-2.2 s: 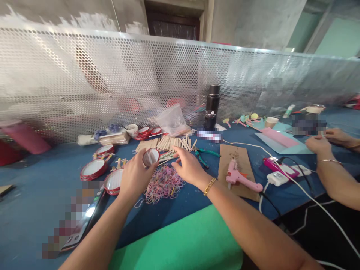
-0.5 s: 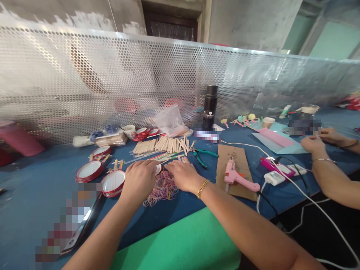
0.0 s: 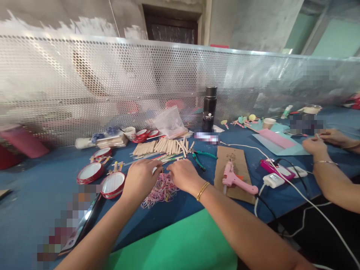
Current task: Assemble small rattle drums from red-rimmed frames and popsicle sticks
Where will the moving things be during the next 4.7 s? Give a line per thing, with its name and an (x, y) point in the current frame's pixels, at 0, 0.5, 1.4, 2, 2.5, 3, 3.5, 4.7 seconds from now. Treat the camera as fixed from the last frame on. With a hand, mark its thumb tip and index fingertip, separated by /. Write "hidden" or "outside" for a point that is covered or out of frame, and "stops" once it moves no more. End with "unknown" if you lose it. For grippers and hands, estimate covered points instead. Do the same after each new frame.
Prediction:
wooden popsicle stick: hidden hidden hidden (170, 160) (156, 158) (147, 159) (166, 166) hidden
left hand: (161, 166)/(162, 166) (178, 145)/(182, 144) (174, 141)/(174, 143) (170, 164)/(169, 173) (151, 156)/(155, 159) (152, 158)/(156, 165) (167, 166)/(171, 174) (167, 165)/(161, 184)
right hand: (171, 172)/(169, 171) (169, 177)/(170, 177) (166, 177)/(169, 178) (169, 155)/(170, 160) (166, 159)/(165, 161) (168, 157)/(165, 159) (164, 158)/(169, 164) (170, 155)/(170, 163)

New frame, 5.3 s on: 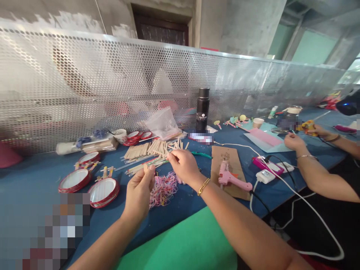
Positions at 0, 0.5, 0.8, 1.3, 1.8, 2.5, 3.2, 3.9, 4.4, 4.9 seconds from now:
wooden popsicle stick: (146, 170) (146, 165) (151, 166) (148, 166) (144, 167) (137, 169) (158, 173) (155, 169) (148, 168) (146, 173)
pink marker pen: hidden (176, 172) (173, 166) (168, 162) (169, 164) (155, 154) (172, 157) (175, 154) (181, 148) (179, 158)
left hand: (155, 165)/(149, 183) (153, 166)/(157, 169) stops
right hand: (168, 155)/(170, 165) (177, 162)/(177, 165) (173, 172)/(177, 170) (170, 164)/(174, 169) (163, 168)/(163, 166) (165, 164)/(166, 168) (163, 156)/(167, 166) (169, 146)/(170, 159) (174, 147)/(171, 145) (172, 163)/(171, 159)

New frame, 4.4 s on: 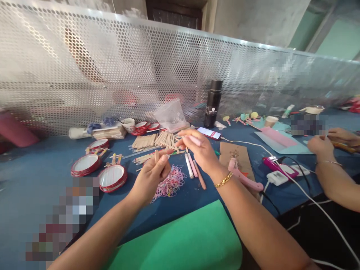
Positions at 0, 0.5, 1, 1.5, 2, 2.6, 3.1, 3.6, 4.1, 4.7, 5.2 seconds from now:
wooden popsicle stick: (157, 157) (154, 162) (167, 173) (176, 176) (173, 174) stops
pink marker pen: (192, 140) (188, 150) (183, 153) (192, 146) (183, 158) (183, 157) stops
left hand: (168, 154)/(176, 153) (157, 153)/(167, 157) (175, 162)/(176, 167) (180, 168)/(181, 177) (177, 166)/(177, 175) (177, 166)/(177, 176) (177, 166)/(177, 174) stops
right hand: (185, 138)/(182, 136) (180, 155)/(179, 150) (169, 157)/(176, 152) (183, 139)/(178, 144) (174, 157)/(176, 160) (174, 156)/(178, 161) stops

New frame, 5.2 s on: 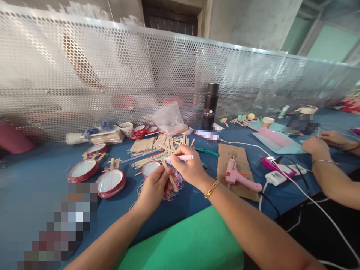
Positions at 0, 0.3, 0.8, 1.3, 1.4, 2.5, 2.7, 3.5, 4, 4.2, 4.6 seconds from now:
pink marker pen: (180, 158) (185, 152) (181, 155) stops
right hand: (173, 157)/(177, 162) (174, 151)/(172, 152) (172, 157)/(174, 161) stops

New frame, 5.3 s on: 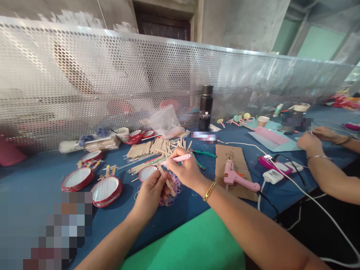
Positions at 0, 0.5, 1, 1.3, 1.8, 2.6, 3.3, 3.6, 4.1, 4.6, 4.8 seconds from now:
right hand: (169, 160)/(172, 164) (167, 156)/(167, 158) (171, 159)/(174, 165) (171, 159)/(174, 165) (170, 159)/(174, 164) (170, 160)/(174, 165) (168, 157)/(167, 159) (169, 158)/(172, 165) stops

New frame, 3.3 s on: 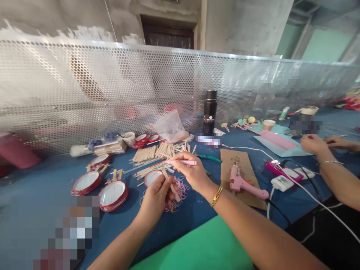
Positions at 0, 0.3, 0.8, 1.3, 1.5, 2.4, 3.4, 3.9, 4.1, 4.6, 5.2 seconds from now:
right hand: (174, 163)/(173, 164) (175, 164)/(178, 170) (176, 164)/(180, 169) (175, 164)/(180, 170) (175, 165)/(180, 170) (175, 165)/(179, 170) (175, 163)/(179, 169) (176, 162)/(180, 168) (176, 163)/(179, 169) (176, 163)/(179, 169) (176, 161)/(179, 166)

